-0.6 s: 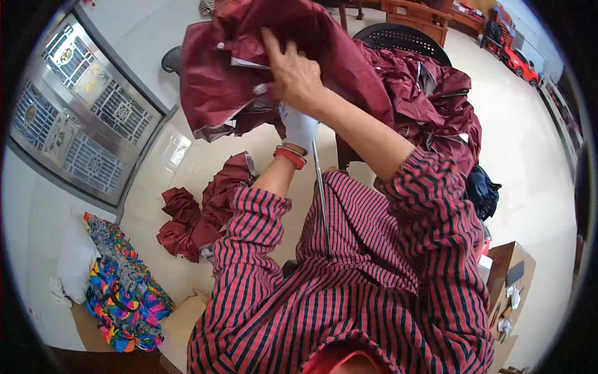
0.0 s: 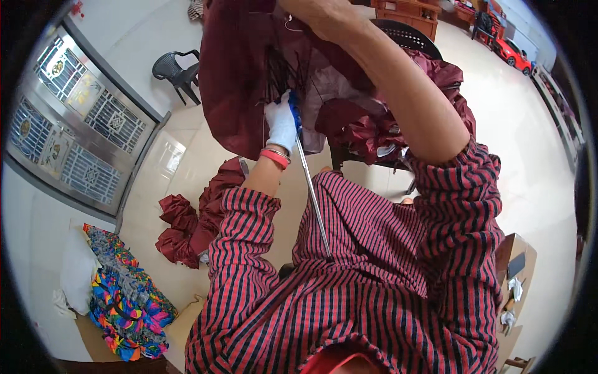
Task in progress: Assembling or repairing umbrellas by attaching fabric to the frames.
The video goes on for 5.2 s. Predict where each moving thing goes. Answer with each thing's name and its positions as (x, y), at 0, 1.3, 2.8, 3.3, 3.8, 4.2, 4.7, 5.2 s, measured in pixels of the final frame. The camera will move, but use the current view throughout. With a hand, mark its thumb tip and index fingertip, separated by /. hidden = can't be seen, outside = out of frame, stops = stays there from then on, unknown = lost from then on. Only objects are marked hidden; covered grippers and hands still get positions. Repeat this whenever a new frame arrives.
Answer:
maroon umbrella with silver lining: (280, 75) (233, 131) (161, 83) (163, 38) (381, 84) (359, 83) (357, 65) (358, 66)
left hand: (290, 89)/(292, 102) (215, 129)/(219, 130) (156, 80)/(166, 80) (171, 23)/(177, 26) (349, 59)/(355, 71) (318, 216)/(303, 198) (321, 215)/(315, 205) (326, 212)/(320, 200)
right hand: outside (281, 202)/(281, 207) (272, 233)/(276, 248) (347, 184)/(349, 161) (401, 228)/(411, 217) (401, 211)/(402, 205) (435, 187)/(437, 179) (482, 118)/(482, 117)

